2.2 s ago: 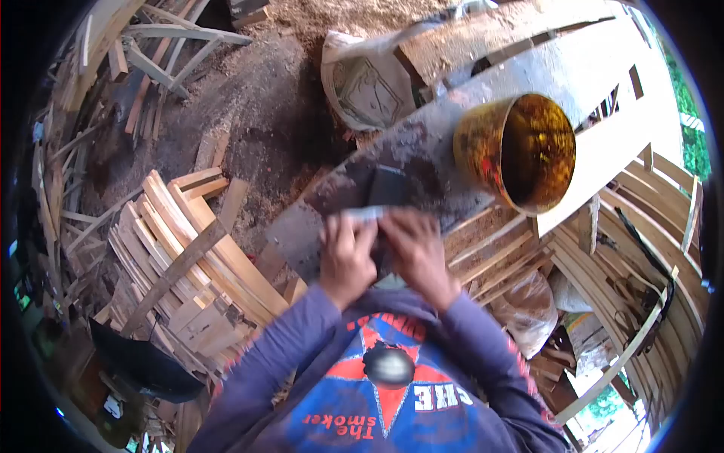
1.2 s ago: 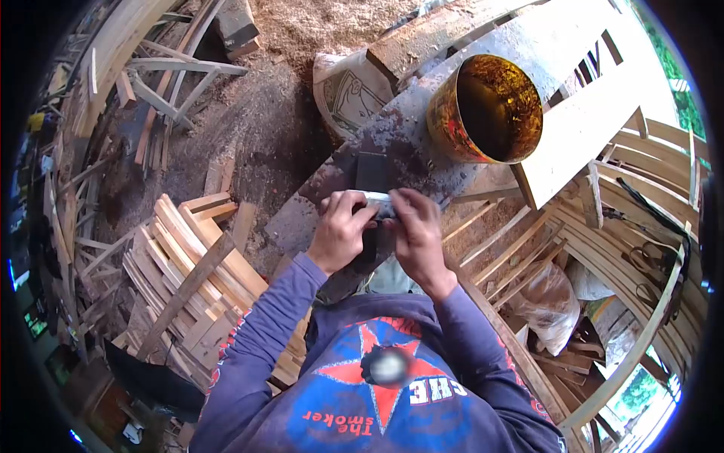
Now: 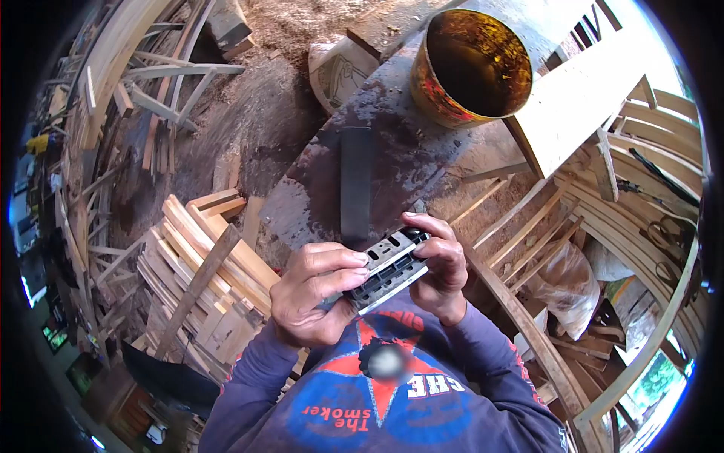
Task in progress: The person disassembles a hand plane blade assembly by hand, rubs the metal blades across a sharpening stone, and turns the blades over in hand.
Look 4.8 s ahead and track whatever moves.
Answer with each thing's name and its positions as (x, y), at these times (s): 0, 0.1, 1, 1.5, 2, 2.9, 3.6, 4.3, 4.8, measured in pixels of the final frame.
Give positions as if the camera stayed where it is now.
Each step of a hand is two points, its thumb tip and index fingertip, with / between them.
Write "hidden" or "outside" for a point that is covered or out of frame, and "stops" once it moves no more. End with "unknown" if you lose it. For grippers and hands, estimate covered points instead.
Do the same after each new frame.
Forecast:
black blade holder: (387, 273) (393, 271) (414, 269) (419, 272) (421, 277) (398, 286) (376, 290) (387, 289) (387, 290)
slotted metal plane blade: (382, 253) (389, 251) (408, 253) (415, 255) (417, 261) (400, 270) (376, 278) (388, 279) (381, 280)
slotted metal plane blade: (391, 288) (397, 287) (408, 288) (415, 290) (416, 294) (395, 303) (380, 307) (387, 311) (391, 307)
left hand: (360, 287)/(361, 274) (366, 290)/(369, 277) (377, 276)/(382, 270) (382, 277)/(388, 274) (384, 281)/(392, 280) (366, 287)/(377, 283) (355, 298)/(346, 274) (368, 299)/(365, 277) (362, 300)/(355, 284)
right hand: (405, 255)/(417, 247) (410, 255)/(422, 247) (417, 295)/(456, 264) (424, 299)/(462, 267) (427, 304)/(465, 272) (427, 278)/(448, 270) (401, 291)/(423, 267) (396, 305)/(418, 266) (399, 333)/(426, 245)

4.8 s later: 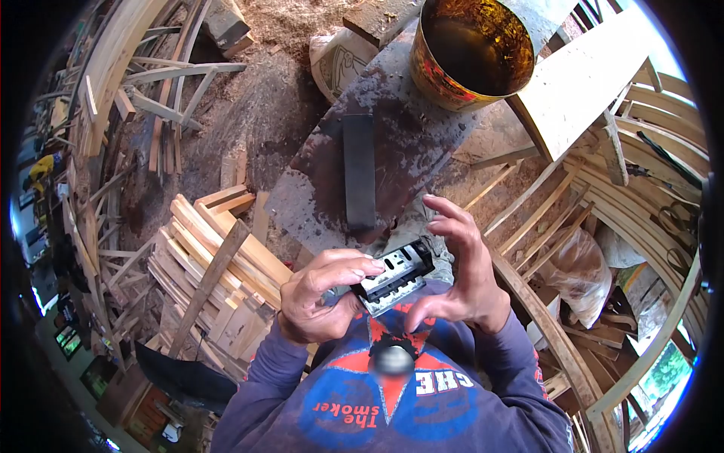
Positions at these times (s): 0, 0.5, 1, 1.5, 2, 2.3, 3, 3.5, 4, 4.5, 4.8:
black blade holder: (393, 277) (388, 271) (384, 273) (379, 276) (372, 237) (367, 192) (446, 162) (448, 118) (433, 151) (441, 137) (435, 106)
left hand: (368, 289)/(358, 272) (357, 287)/(358, 266) (362, 290)/(357, 264) (364, 294)/(348, 266) (332, 230)/(324, 203) (327, 185)/(337, 152) (418, 161)/(404, 145) (429, 125)/(415, 134) (411, 133)/(402, 147) (412, 148)/(414, 152) (448, 173)/(437, 162)
right hand: (407, 322)/(432, 229) (390, 316)/(421, 252) (398, 299)/(420, 250) (404, 299)/(425, 246) (409, 248)/(391, 231) (393, 237)/(397, 205) (457, 180)/(430, 201) (467, 162)/(452, 155) (430, 184)/(426, 179) (459, 136)/(434, 151) (471, 111)/(424, 132)

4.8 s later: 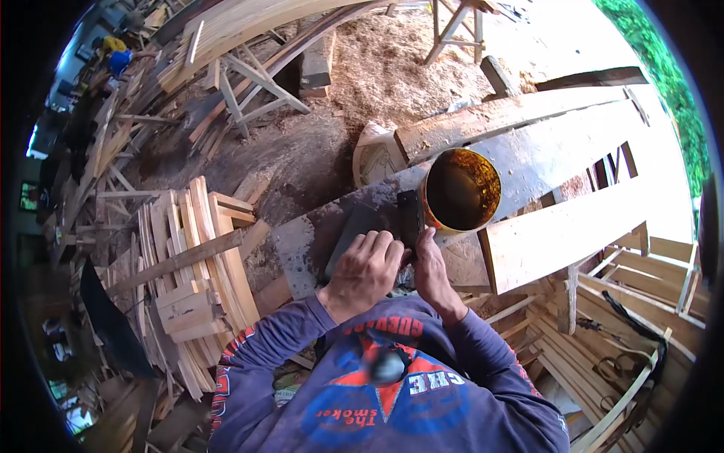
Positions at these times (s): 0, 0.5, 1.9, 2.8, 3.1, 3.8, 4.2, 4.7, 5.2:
black blade holder: (409, 221) (402, 225) (431, 228) (452, 226) (507, 214) (505, 164) hidden hidden hidden
slotted metal plane blade: hidden hidden (432, 223) (424, 224) (382, 227) (337, 262) (345, 270) (349, 249) hidden
left hand: (399, 259)/(396, 251) (407, 266)/(400, 266) (415, 227)/(414, 232) (433, 226)/(425, 217) (390, 231)/(380, 223) (337, 267)/(325, 265) (355, 271)/(349, 271) (367, 264)/(357, 264) (472, 212)/(470, 199)
right hand: (426, 230)/(399, 233) (417, 240)/(400, 243) (440, 239)/(430, 226) (441, 242)/(459, 229) (506, 212)/(501, 212) (512, 162)/(504, 155) (440, 206)/(446, 198) (445, 190)/(452, 187) (493, 188)/(480, 182)

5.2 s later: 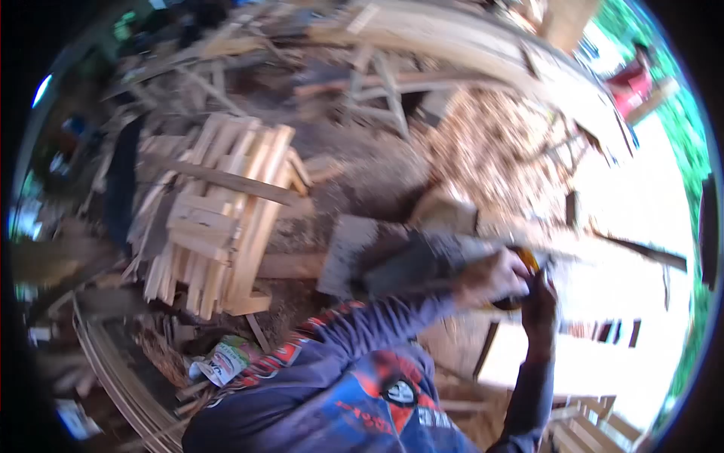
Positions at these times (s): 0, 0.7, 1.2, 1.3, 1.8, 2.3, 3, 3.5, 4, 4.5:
slotted metal plane blade: hidden hidden hidden hidden (496, 273) (411, 272) (413, 269) (411, 275) (411, 267) hidden
left hand: (519, 289)/(521, 280) (335, 253)/(337, 247) (373, 284)/(385, 249) (367, 283)/(380, 250) (387, 255)/(395, 240) (381, 266)/(393, 255) stops
right hand: (540, 281)/(533, 272) (491, 279)/(488, 271) (512, 283)/(509, 273) (511, 279)/(509, 265) (498, 271)/(494, 265) (417, 269)/(429, 272) (418, 259)/(434, 266) (413, 267)/(429, 272) (413, 261)/(420, 256) (391, 269)/(417, 258)

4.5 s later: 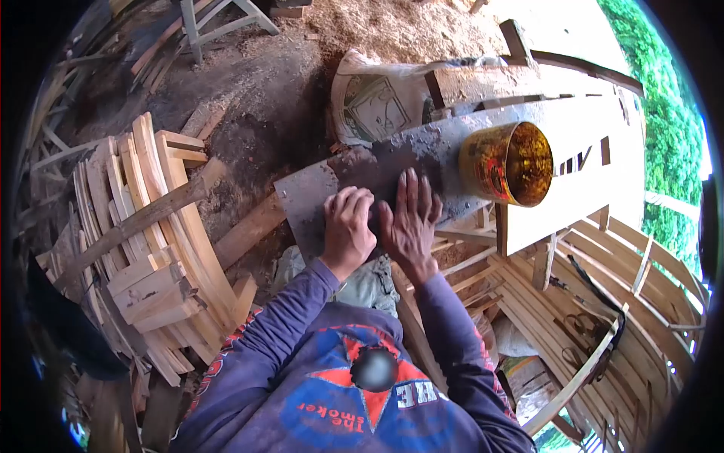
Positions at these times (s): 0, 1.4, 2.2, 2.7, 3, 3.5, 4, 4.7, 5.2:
slotted metal plane blade: hidden hidden (408, 187) (408, 186) (406, 192) (403, 201) hidden hidden (401, 202)
dark rectangular sharpening stone: (382, 199) (381, 198) (378, 204) (379, 200) (376, 199) (368, 212) stops
left hand: (365, 215)/(371, 197) (365, 214)/(368, 197) (364, 212)/(370, 197) (363, 212)/(369, 195) (363, 212)/(371, 195) (359, 194)/(364, 182) (372, 171)/(373, 158) (367, 173)/(369, 161) (371, 181)/(374, 171)
right hand: (382, 212)/(405, 182) (377, 215)/(402, 189) (381, 220)/(405, 190) (378, 217)/(405, 191) (378, 201)/(408, 175) (374, 228)/(400, 201) (377, 222)/(400, 195) (375, 208)/(403, 182) (406, 211)/(424, 207)

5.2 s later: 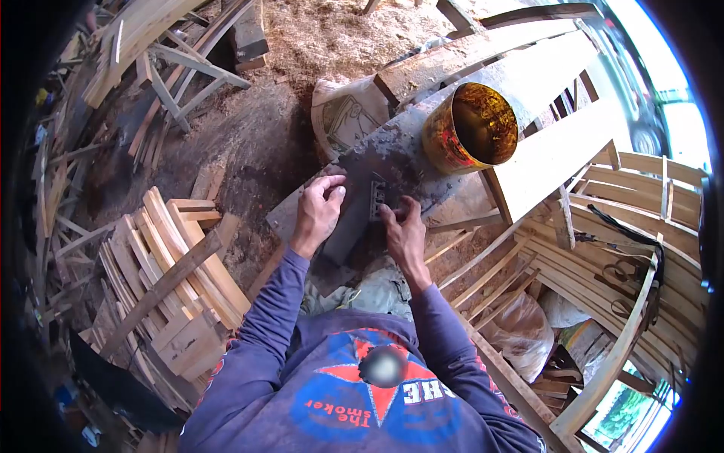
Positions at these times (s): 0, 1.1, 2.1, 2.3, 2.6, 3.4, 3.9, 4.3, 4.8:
slotted metal plane blade: (378, 200) (352, 266) (377, 282) (376, 281) (377, 194) (377, 194) (374, 189) (372, 165) (372, 169)
left hand: (340, 189)/(342, 180) (339, 259)/(335, 247) (363, 265)/(362, 250) (371, 269)/(376, 250) (345, 216)/(341, 202) (352, 225)/(348, 205) (342, 229)/(335, 202) (311, 216)/(311, 203) (363, 185)/(369, 168)
right hand: (384, 207)/(403, 199) (369, 280)/(361, 275) (403, 277)/(385, 271) (388, 283)/(370, 278) (385, 201)/(388, 195) (373, 200)/(396, 181) (375, 206)/(374, 188) (371, 187)/(368, 168) (372, 188)/(373, 165)

